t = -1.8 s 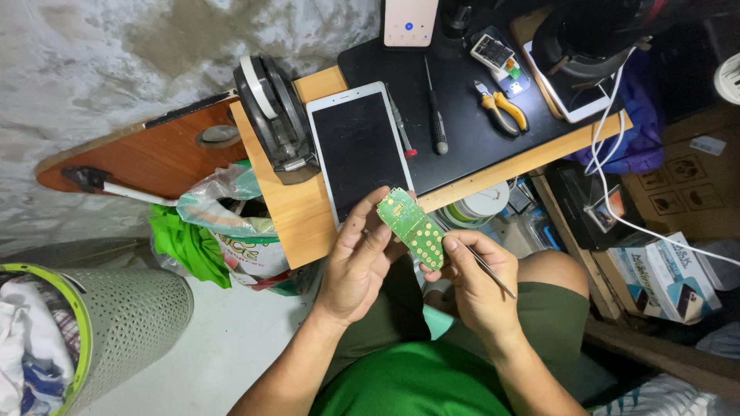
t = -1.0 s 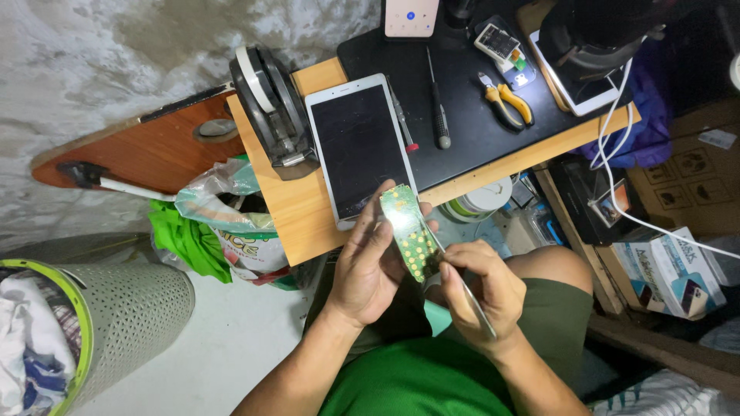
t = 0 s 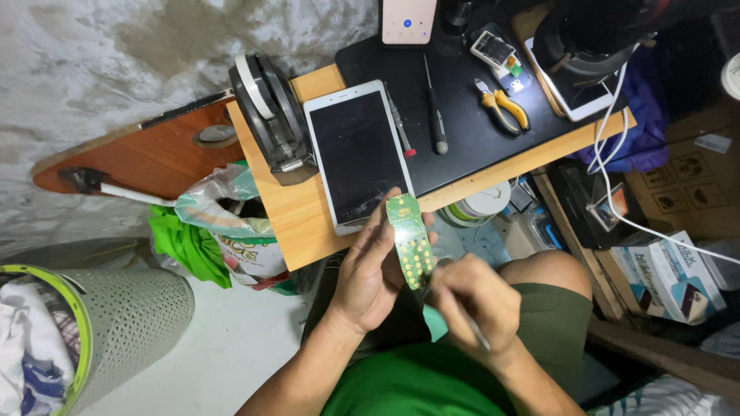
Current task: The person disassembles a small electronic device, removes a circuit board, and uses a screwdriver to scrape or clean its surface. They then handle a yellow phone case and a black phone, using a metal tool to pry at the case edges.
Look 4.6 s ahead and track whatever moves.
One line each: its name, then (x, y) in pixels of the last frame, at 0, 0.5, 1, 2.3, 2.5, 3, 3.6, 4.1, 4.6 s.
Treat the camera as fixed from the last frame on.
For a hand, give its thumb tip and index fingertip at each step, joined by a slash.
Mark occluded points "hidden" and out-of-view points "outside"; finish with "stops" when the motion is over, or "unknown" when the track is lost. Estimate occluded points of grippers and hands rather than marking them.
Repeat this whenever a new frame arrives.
metal tweezers: (461, 314) (443, 307) (448, 302) (432, 318) (436, 317) (433, 321) (452, 301) (444, 304) (446, 306)
left hand: (386, 226)/(398, 192) (385, 227)/(405, 197) (396, 220)/(431, 208) (397, 218)/(427, 211) (399, 215)/(433, 208) stops
right hand: (434, 289)/(440, 284) (431, 289)/(440, 285) (426, 294)/(431, 286) (416, 302)/(421, 291) (415, 304)/(419, 296) (418, 305)/(423, 296) (432, 296)/(435, 288) (431, 291)/(438, 281) (432, 290)/(439, 280)

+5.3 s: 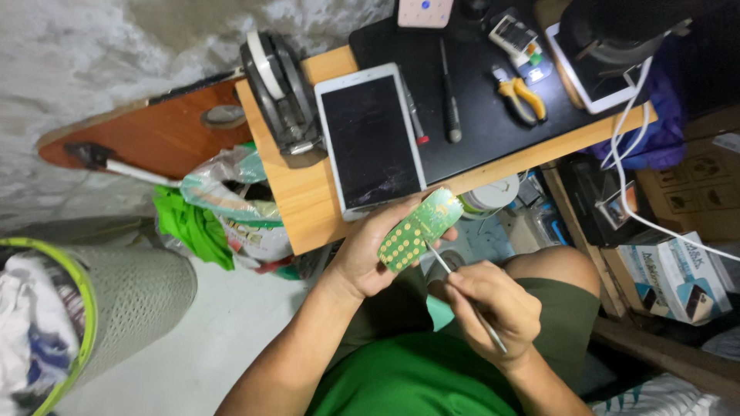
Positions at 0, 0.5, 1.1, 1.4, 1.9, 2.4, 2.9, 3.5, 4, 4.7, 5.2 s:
green circuit board: (421, 230) (422, 228) (422, 223) (426, 215) (443, 193) (445, 188) (441, 193) (443, 194) (451, 194) (426, 177) (406, 146)
metal tweezers: (466, 297) (458, 313) (460, 312) (477, 298) (495, 277) (473, 290) (486, 266) (502, 261) (502, 273) (519, 244) (520, 252)
left hand: (412, 198)/(446, 193) (410, 201)/(441, 194) (411, 195)/(445, 189) (420, 181)/(457, 174) (434, 160)/(470, 153) (438, 152)/(475, 147) (431, 160)/(467, 153) (434, 159)/(472, 153) (446, 157)/(484, 154) (412, 151)/(435, 131) (396, 162)/(384, 111)
right hand: (449, 294)/(455, 289) (446, 295)/(454, 286) (444, 296)/(452, 287) (454, 282)/(461, 272) (471, 265)/(480, 255) (461, 271)/(471, 264) (480, 251)/(486, 243) (481, 257)/(488, 247) (475, 262)/(484, 249) (502, 233)/(512, 220) (498, 241)/(499, 230)

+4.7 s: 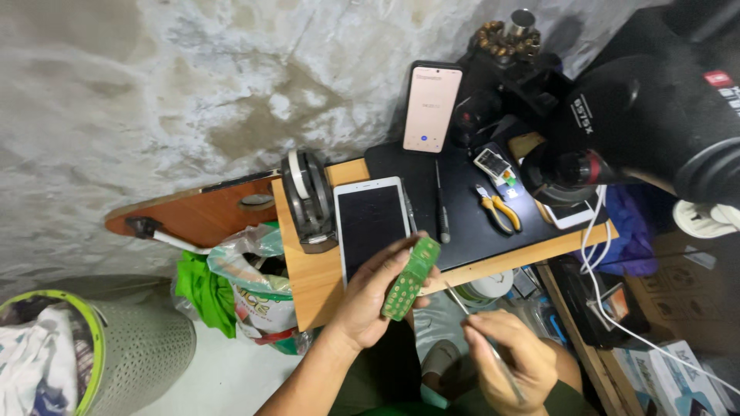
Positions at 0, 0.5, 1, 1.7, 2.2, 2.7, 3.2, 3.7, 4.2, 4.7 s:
green circuit board: (410, 277) (397, 250) (367, 238) (255, 273) (443, 347) hidden hidden hidden hidden hidden
metal tweezers: (484, 341) (496, 348) (490, 352) hidden hidden hidden hidden hidden (453, 195) (449, 200)
left hand: (400, 257)/(419, 240) (389, 262)/(381, 221) (357, 256)/(341, 214) (253, 289)/(250, 286) (431, 356)/(432, 337) (426, 366)/(422, 346) (420, 369)/(423, 355) (419, 361)/(423, 347) (415, 354)/(419, 345) (348, 314)/(332, 287)
right hand: (471, 330)/(478, 319) (477, 336)/(478, 325) (471, 337)/(471, 325) (494, 337)/(472, 359) (458, 355)/(460, 356) (449, 303)/(446, 306) (429, 280)/(431, 277) (481, 330)/(470, 319) (453, 197)/(457, 189) (414, 255)/(419, 248)

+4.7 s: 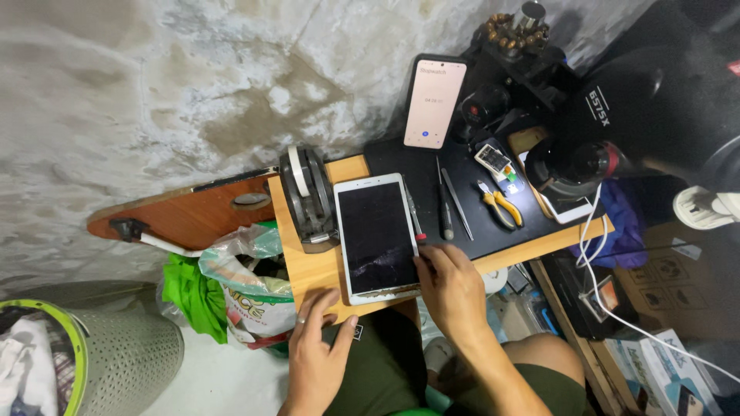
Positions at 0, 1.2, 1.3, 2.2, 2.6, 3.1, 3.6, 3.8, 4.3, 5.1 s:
white tablet: (377, 238) (386, 270) (384, 275) (336, 296) (336, 292) (335, 287) (334, 291) (334, 293) (334, 293) (328, 298)
small red-capped screwdriver: (414, 214) (414, 214) (414, 214) (415, 206) (411, 195) (459, 191) stops
black screwdriver: (444, 205) (444, 205) (444, 205) (444, 205) (444, 205) (444, 205) (408, 190) (411, 185) (459, 191) (470, 190)
left hand: (351, 320)/(335, 292) (403, 319)/(366, 263) (399, 321)/(370, 263) (318, 330)/(333, 276) (320, 323)/(334, 273) (318, 320)/(328, 268) (315, 324)/(330, 271) (313, 329)/(329, 271) (313, 326)/(330, 276) (309, 334)/(329, 282)
right hand: (418, 258)/(423, 250) (404, 346)/(413, 319) (390, 357)/(403, 328) (367, 228)/(365, 212) (402, 237)/(389, 216) (471, 229)/(457, 213) (403, 236)/(391, 214) (394, 232)/(383, 212) (470, 224)/(452, 204) (368, 255)/(343, 189)

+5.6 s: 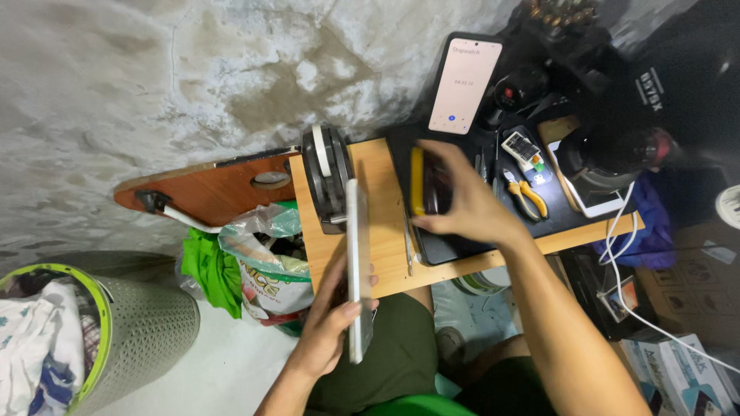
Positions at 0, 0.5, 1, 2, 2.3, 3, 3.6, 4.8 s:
white tablet: (357, 269) (368, 233) (386, 226) (406, 204) (404, 198) (399, 195) stops
yellow phone with black screen: (428, 183) (470, 317) (490, 343) (523, 385) (515, 366) (464, 322) (510, 273) (462, 298)
yellow phone back cover: hidden (467, 316) hidden hidden hidden hidden hidden (456, 296)
thin metal pry tool: (409, 246) (409, 246) (441, 272) (486, 308) (486, 284) (433, 236) (455, 200) (439, 212)
left hand: (353, 307)/(353, 248) (366, 253)/(367, 220) (410, 259)/(366, 218) (441, 235)/(394, 199) (439, 225)/(395, 194) (437, 235)/(441, 223) (457, 207)/(456, 205) (441, 294)/(454, 282)
right hand: (417, 227)/(422, 143) (489, 300)/(456, 292) (416, 265)/(422, 260) (502, 345)/(503, 355) (498, 321)/(498, 327) (460, 277)/(454, 280) (537, 274)/(513, 268) (484, 285)/(484, 261)

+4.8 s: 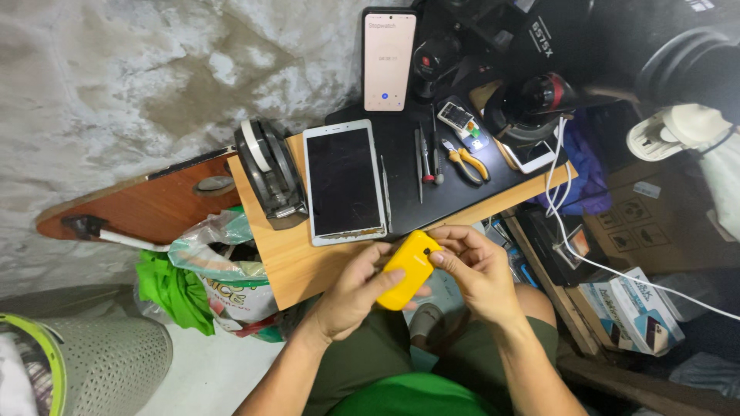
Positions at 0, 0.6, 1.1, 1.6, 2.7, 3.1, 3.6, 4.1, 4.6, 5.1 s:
yellow phone with black screen: (407, 270) (387, 249) (388, 248) (398, 255) (385, 274) (427, 322) (422, 321) (406, 270) (408, 271) (399, 262)
yellow phone back cover: (407, 270) (387, 249) (388, 248) (397, 255) (442, 261) (248, 337) (230, 261) hidden hidden hidden
phone battery: hidden hidden hidden hidden (384, 283) (425, 333) (416, 308) (405, 278) (407, 279) (457, 218)
left hand: (393, 272)/(406, 257) (370, 225)/(383, 203) (377, 227)/(384, 202) (404, 239)/(400, 208) (394, 280)/(390, 237) (433, 327)/(444, 303) (419, 315)/(433, 313) (383, 248)/(412, 230) (391, 249)/(420, 234) (377, 239)/(406, 222)
right hand: (435, 255)/(431, 232) (402, 291)/(400, 260) (405, 288)/(402, 267) (409, 298)/(407, 261) (473, 256)/(462, 243) (274, 321)/(271, 307) (288, 260)/(292, 224) (422, 302)/(431, 270) (400, 307)/(419, 258) (463, 228)/(466, 220)

